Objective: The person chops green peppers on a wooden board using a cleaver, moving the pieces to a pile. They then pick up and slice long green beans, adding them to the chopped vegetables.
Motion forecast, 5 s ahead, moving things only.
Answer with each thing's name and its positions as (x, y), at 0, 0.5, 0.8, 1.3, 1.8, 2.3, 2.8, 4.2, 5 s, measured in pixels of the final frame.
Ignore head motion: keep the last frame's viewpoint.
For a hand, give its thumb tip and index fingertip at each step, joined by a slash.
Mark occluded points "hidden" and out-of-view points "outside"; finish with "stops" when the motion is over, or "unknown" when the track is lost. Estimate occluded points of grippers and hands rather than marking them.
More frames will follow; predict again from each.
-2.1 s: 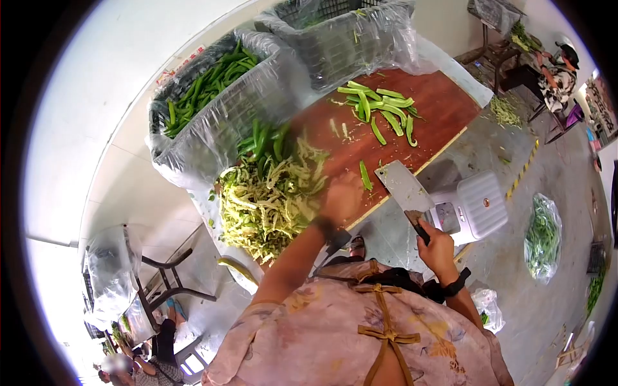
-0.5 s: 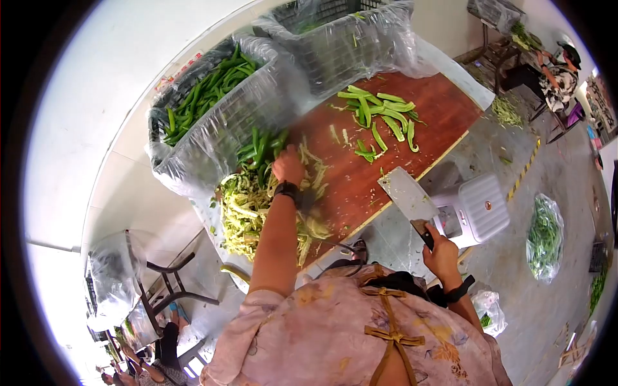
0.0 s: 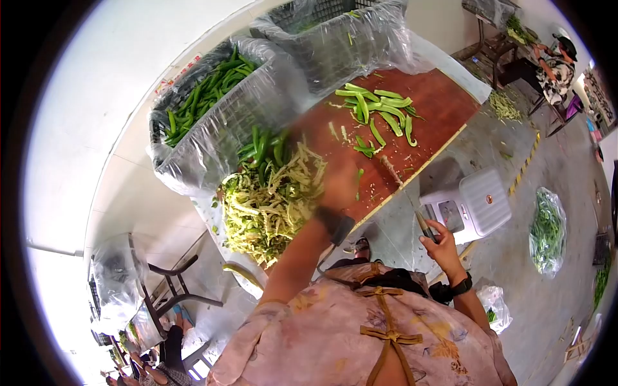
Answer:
steel cleaver with black handle: (406, 193) (407, 204) (403, 199) (397, 206) (394, 199) (392, 203) (383, 200) (366, 190) (407, 189)
small green pepper: (358, 179) (368, 186) (370, 190) (372, 193) (370, 192) (371, 194) (371, 193) (384, 196) (362, 193)
left hand: (356, 173)/(356, 165) (364, 192)/(366, 183) (369, 203)/(370, 184) (370, 205)/(370, 186) (370, 205)/(370, 187) (371, 206)/(370, 187) (369, 209)/(369, 189) (375, 205)/(378, 191) (351, 181)/(351, 177)
right hand: (422, 235)/(426, 219) (430, 229)/(423, 236) (422, 227)/(418, 237) (414, 233)/(412, 241) (409, 228)/(407, 235) (409, 232)/(408, 239) (402, 227)/(401, 236) (389, 223)/(388, 229) (426, 235)/(430, 211)

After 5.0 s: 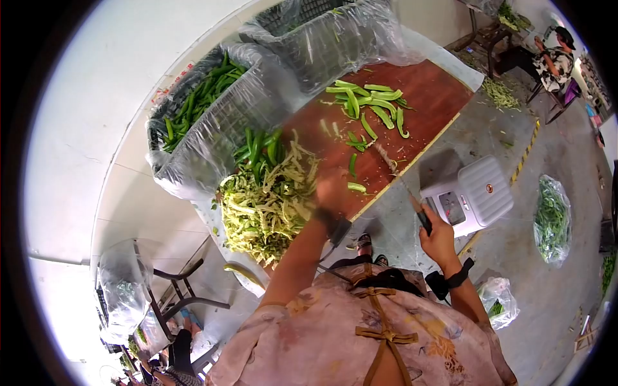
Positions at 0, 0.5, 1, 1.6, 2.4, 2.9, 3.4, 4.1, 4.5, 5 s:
steel cleaver with black handle: (400, 180) (397, 189) (402, 199) (398, 213) (384, 204) (373, 158) (404, 193) (391, 217) (382, 206) (370, 189)
small green pepper: (356, 187) (356, 184) (366, 178) (366, 180) (360, 176) (362, 180) (368, 190) (362, 187) (350, 183) (356, 172)
left hand: (345, 176)/(345, 173) (352, 189)/(350, 180) (364, 197)/(365, 193) (362, 204)/(365, 198) (362, 203)/(363, 199) (363, 201)/(367, 190) (362, 186)/(365, 180) (360, 204)/(360, 199) stops
right hand: (422, 226)/(424, 202) (419, 235)/(416, 213) (424, 245)/(421, 225) (419, 256)/(410, 235) (395, 252)/(392, 231) (389, 206)/(385, 184) (415, 242)/(416, 221) (409, 265)/(406, 244) (403, 252)/(396, 232) (392, 232)/(383, 214)

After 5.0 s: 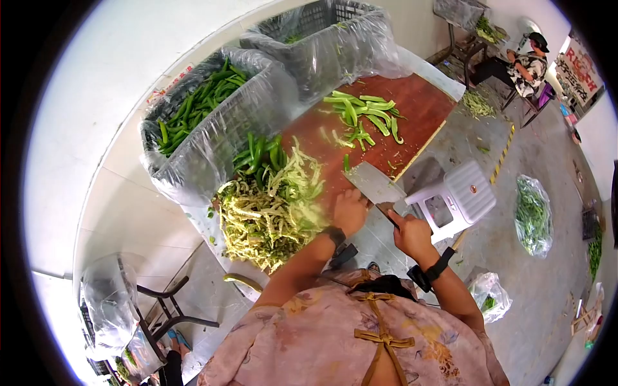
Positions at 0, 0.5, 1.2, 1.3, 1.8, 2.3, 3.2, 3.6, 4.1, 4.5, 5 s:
steel cleaver with black handle: (377, 188) (402, 190) (391, 195) (390, 195) (382, 202) (374, 195) (353, 167) (385, 174) (437, 200) (427, 179) (414, 155)
green pepper half: (347, 162) (346, 163) (348, 174) (349, 177) (349, 178) (344, 176) (345, 180) (349, 181) (358, 175) (374, 157) (368, 141)
left hand: (366, 207)/(365, 201) (366, 180)/(368, 170) (345, 177)/(347, 176) (344, 182)/(346, 181) (345, 201)/(347, 192) (344, 202)/(346, 195) (346, 200)/(348, 193) (343, 196)/(341, 192) (350, 182)/(352, 174) (363, 155)/(367, 147) (356, 133)/(353, 128)
right hand: (399, 227)/(390, 210) (417, 236)/(417, 216) (411, 238)/(408, 219) (410, 237)/(405, 218) (407, 242)/(399, 225) (399, 234)/(391, 218) (382, 201)/(371, 186) (412, 218)/(408, 199) (451, 239)/(453, 222) (450, 213)/(451, 195) (445, 184)/(440, 179)

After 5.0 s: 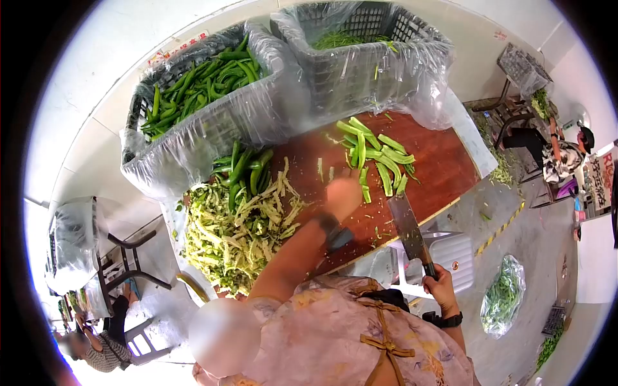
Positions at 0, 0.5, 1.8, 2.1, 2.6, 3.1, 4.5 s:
steel cleaver with black handle: (408, 230) (426, 210) (340, 153) (324, 192) (334, 210) (302, 222) (286, 230)
bunch of pale pepper core scraps: (327, 172) (327, 172) (327, 172) (316, 203) (312, 204) (287, 223) (266, 220)
left hand: (355, 183)/(355, 175) (388, 176)/(385, 159) (304, 256)/(304, 248) (304, 263)/(305, 255) (304, 267)/(305, 258) (272, 269)/(274, 262) (284, 264)/(283, 256)
right hand: (424, 276)/(422, 267) (445, 253)/(446, 250) (360, 178)/(364, 166) (358, 232)/(359, 217) (364, 247)/(367, 230) (336, 253)/(337, 236) (308, 264)/(304, 267)

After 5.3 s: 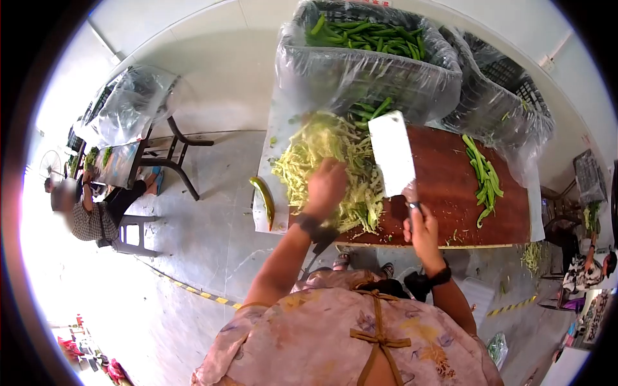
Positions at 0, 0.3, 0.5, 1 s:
steel cleaver with black handle: (394, 158) (430, 228) (410, 250) (386, 219)
left hand: (344, 176)/(346, 167) (370, 216)/(379, 200) (378, 232)/(389, 209) (380, 202)/(386, 187)
right hand: (412, 207)/(405, 203) (448, 262)/(437, 267) (445, 274)/(435, 284) (411, 233)/(405, 244)

